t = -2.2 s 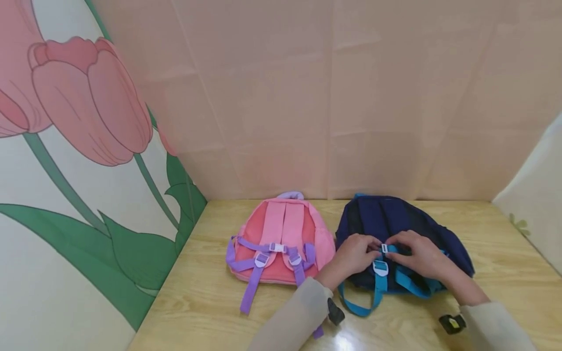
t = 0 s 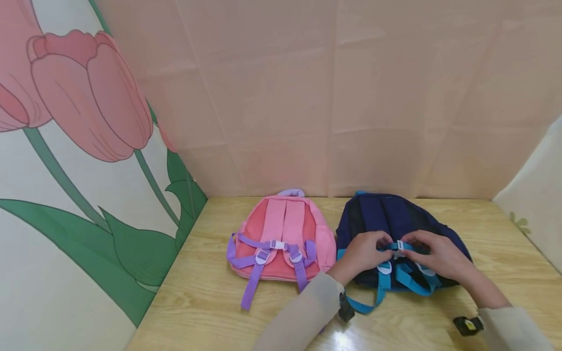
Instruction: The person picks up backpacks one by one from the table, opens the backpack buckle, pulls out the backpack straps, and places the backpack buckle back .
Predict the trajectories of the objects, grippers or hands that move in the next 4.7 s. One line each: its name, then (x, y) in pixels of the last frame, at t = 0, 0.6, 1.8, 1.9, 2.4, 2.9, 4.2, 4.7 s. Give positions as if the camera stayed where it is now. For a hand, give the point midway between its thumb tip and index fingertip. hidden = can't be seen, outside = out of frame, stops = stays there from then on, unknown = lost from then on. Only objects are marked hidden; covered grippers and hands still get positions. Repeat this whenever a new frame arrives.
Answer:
right hand: (413, 248) (416, 249) (426, 248) (427, 248) (432, 249) (437, 249) (454, 251) (456, 252)

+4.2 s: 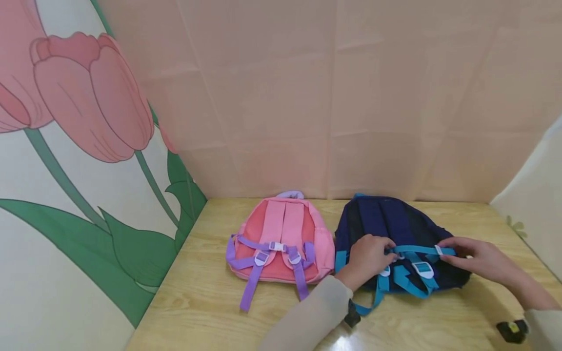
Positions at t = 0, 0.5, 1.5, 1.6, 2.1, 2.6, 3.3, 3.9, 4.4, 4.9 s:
left hand: (408, 252) (409, 253) (410, 254) (412, 255) (403, 254) (380, 250) (338, 246) (305, 246) (286, 245) (281, 248)
right hand: (452, 253) (454, 254) (457, 254) (458, 253) (440, 241) (413, 234) (380, 234) (353, 237) (337, 238) (317, 241)

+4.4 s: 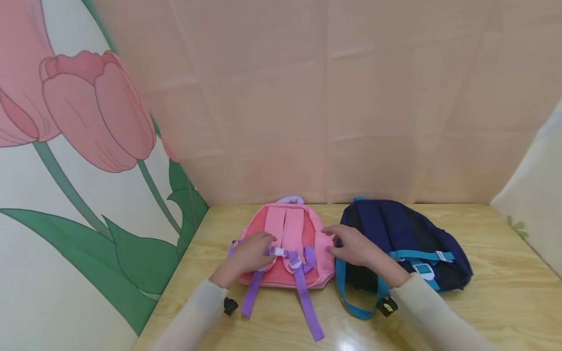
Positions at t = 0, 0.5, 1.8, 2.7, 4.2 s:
right hand: (335, 241) (316, 245) (288, 252) stops

